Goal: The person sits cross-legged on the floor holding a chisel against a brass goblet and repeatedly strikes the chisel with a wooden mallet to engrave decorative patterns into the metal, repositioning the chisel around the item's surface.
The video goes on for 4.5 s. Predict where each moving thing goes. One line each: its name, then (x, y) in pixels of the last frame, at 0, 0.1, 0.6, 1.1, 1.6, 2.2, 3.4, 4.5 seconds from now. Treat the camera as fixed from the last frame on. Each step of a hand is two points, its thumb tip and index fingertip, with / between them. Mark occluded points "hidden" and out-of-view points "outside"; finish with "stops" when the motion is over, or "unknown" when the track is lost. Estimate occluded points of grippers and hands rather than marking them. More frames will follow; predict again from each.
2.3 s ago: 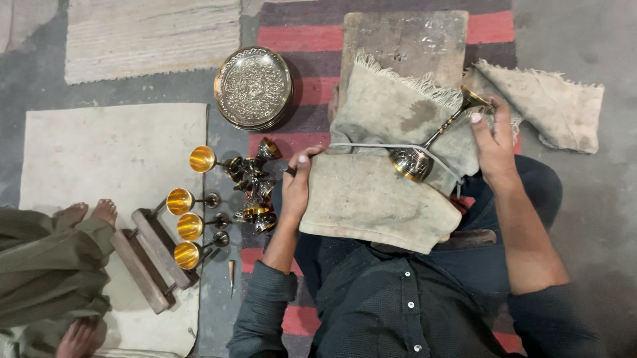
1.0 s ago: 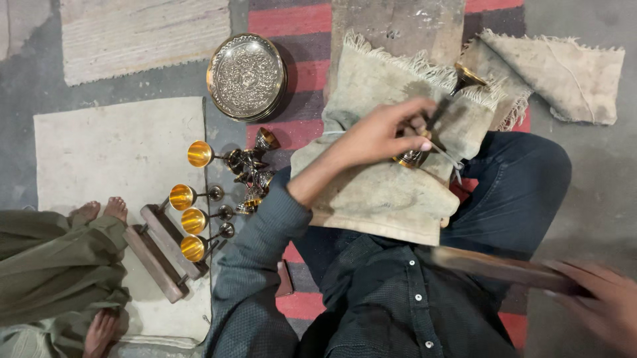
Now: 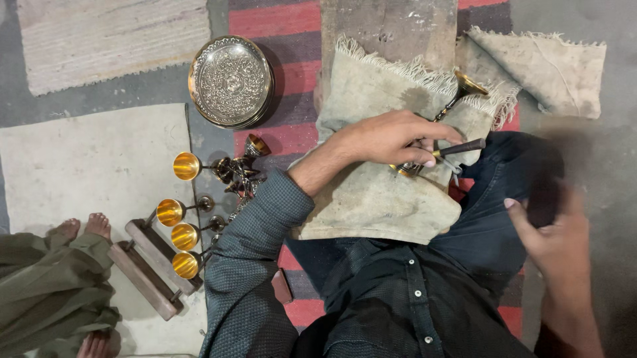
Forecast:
wooden mallet stick: (549, 184) (552, 187) (527, 184) (531, 189) (549, 186) (529, 176) (585, 179) (513, 156)
dark-handled engraving chisel: (450, 150) (451, 150) (456, 153) (459, 156) (460, 148) (464, 146) (464, 145) (428, 137)
left hand: (437, 167)/(467, 140) (437, 167)/(468, 141) (439, 168)/(470, 144) (442, 169)/(474, 144) (446, 166)/(474, 139) (450, 162)/(479, 136) (447, 159)/(482, 135) (429, 153)/(429, 123)
right hand: (512, 200)/(545, 185) (515, 204)/(548, 186) (516, 210)/(545, 197) (527, 212)/(558, 200) (540, 220)/(571, 198) (518, 204)/(549, 189) (518, 204)/(546, 187) (526, 191)/(544, 157)

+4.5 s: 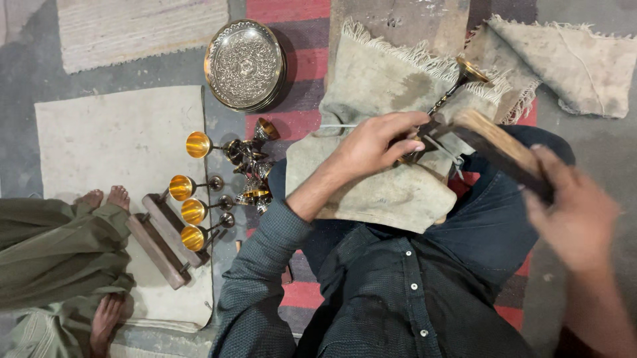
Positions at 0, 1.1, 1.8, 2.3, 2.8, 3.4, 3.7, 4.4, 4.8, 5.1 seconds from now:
wooden mallet stick: (510, 155) (538, 123) (558, 116) (610, 128) (599, 113) (534, 122) (601, 114) (602, 126) (591, 139) (554, 131)
dark-handled engraving chisel: (423, 130) (424, 129) (427, 127) (432, 126) (433, 129) (434, 129) (434, 129) (435, 128) (437, 127) (434, 123)
left hand: (422, 146)/(425, 115) (421, 148)/(427, 116) (424, 146)/(432, 113) (425, 149)/(439, 112) (426, 149)/(439, 114) (426, 149)/(440, 112) (426, 148)/(441, 113) (426, 147)/(444, 112) (427, 147)/(446, 114) (425, 144)/(442, 109)
right hand: (521, 192)/(542, 158) (551, 164)/(555, 116) (553, 156)/(572, 110) (550, 155)/(582, 138) (535, 143)/(571, 120) (543, 153)/(561, 133) (538, 145)/(572, 125) (540, 158)/(556, 146) (539, 163)/(570, 131) (551, 173)/(587, 133)

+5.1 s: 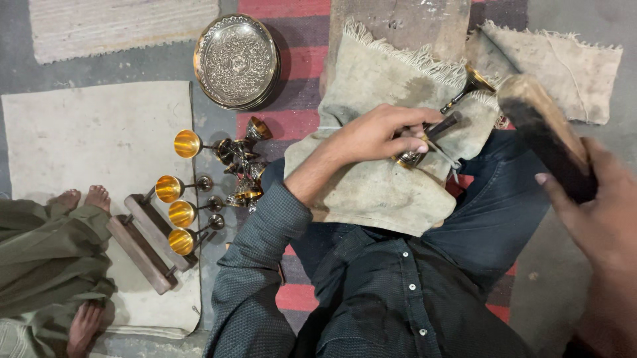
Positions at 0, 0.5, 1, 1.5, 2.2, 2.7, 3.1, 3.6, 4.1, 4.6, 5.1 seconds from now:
wooden mallet stick: (549, 139) (595, 131) (573, 156) (549, 155) (539, 153) (595, 161) (538, 172) (594, 181) (542, 172) (541, 155) (514, 98)
dark-handled engraving chisel: (435, 129) (440, 135) (441, 136) (442, 137) (440, 134) (442, 145) (443, 145) (444, 146) (442, 145) (427, 113) (406, 111)
left hand: (425, 150)/(443, 116) (430, 154)/(451, 122) (430, 155)/(453, 124) (429, 155)/(454, 126) (426, 151)/(450, 122) (426, 158)/(454, 135) (426, 159)/(455, 137) (425, 159)/(453, 138) (424, 158)/(453, 137) (423, 130)/(433, 99) (411, 133)/(408, 102)
right hand: (546, 180)/(581, 142) (537, 174)/(577, 146) (533, 177)/(562, 145) (537, 183)/(567, 150) (546, 188)/(572, 155) (532, 191)/(569, 166) (534, 198)/(567, 179) (535, 198)/(570, 179) (538, 207)/(565, 186) (547, 186)/(573, 147) (543, 134)/(541, 93)

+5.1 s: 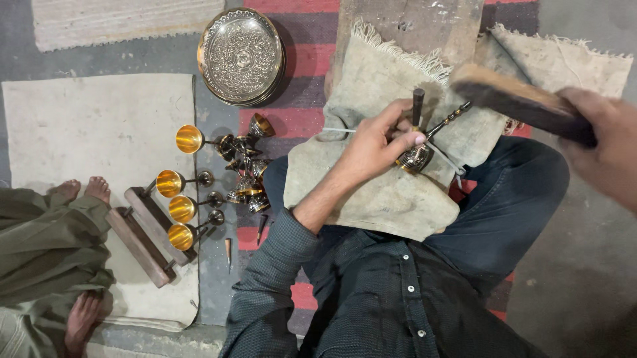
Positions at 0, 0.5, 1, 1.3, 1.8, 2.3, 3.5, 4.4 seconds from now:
wooden mallet stick: (527, 105) (560, 73) (527, 79) (521, 83) (542, 73) (561, 64) (521, 141) (536, 136)
dark-handled engraving chisel: (416, 115) (418, 115) (419, 113) (421, 114) (423, 114) (420, 119) (445, 130) (448, 130)
left hand: (421, 138)/(418, 105) (422, 137)/(419, 104) (421, 136)/(420, 103) (422, 137)/(420, 102) (421, 137)/(422, 102) (421, 141)/(418, 112) (438, 148)/(456, 114) (438, 149)/(459, 117)
right hand: (556, 143)/(556, 101) (551, 106)/(557, 55) (540, 116)/(534, 67) (533, 116)/(537, 64) (542, 122)/(536, 82) (540, 114)/(547, 64) (520, 174)/(549, 157) (524, 164)/(547, 157)

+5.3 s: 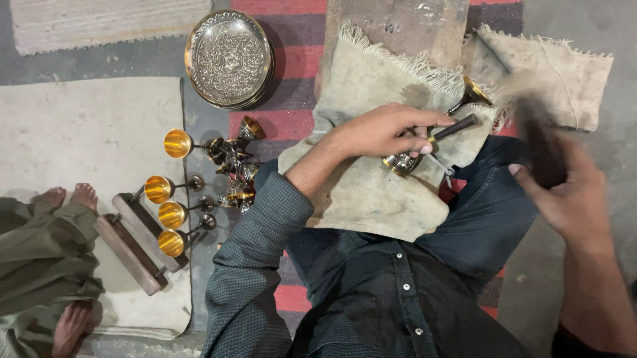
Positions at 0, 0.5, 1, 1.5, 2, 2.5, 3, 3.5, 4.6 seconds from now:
wooden mallet stick: (538, 137) (535, 144) (528, 142) (522, 144) (555, 153) (528, 150) (542, 150) (516, 95) (520, 58)
dark-handled engraving chisel: (446, 132) (449, 134) (452, 136) (451, 136) (451, 136) (450, 136) (446, 122) (414, 111) (417, 113)
left hand: (432, 150)/(456, 119) (434, 153)/(461, 123) (435, 152)/(465, 124) (433, 152)/(465, 125) (435, 153)/(463, 127) (434, 150)/(463, 128) (430, 139)/(453, 110) (414, 138)/(416, 99) (417, 141)/(421, 103)
right hand: (514, 173)/(540, 153) (510, 172)/(535, 168) (516, 177)/(542, 155) (517, 170)/(544, 145) (527, 172)/(559, 152) (527, 173)/(553, 167) (541, 188)/(570, 151) (524, 149)/(543, 95) (515, 115)/(511, 67)

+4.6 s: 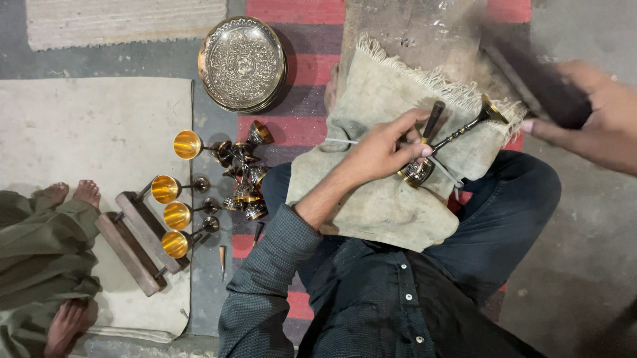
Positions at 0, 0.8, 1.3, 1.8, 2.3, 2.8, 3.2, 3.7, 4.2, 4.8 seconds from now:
wooden mallet stick: (532, 78) (571, 73) (589, 82) (533, 132) (547, 189) (580, 169) (571, 167) (514, 178) (520, 166) (529, 154)
dark-handled engraving chisel: (430, 126) (431, 130) (434, 132) (432, 133) (457, 155) (455, 153) (456, 153) (457, 143) (438, 148) (435, 147)
left hand: (429, 153)/(433, 116) (428, 155)/(433, 117) (430, 157)/(434, 119) (428, 155)/(434, 118) (449, 172)/(473, 140) (443, 170)/(470, 139) (442, 169)/(470, 139) (448, 161)/(466, 131) (434, 165)/(437, 134) (433, 165)/(435, 133)
right hand: (526, 132)/(523, 86) (544, 137)/(552, 99) (545, 145)/(556, 107) (556, 161)/(554, 124) (505, 221)/(524, 208) (508, 193)/(531, 185) (504, 196)/(524, 190) (516, 210)/(541, 190) (541, 196)/(541, 162) (557, 182)/(565, 139)

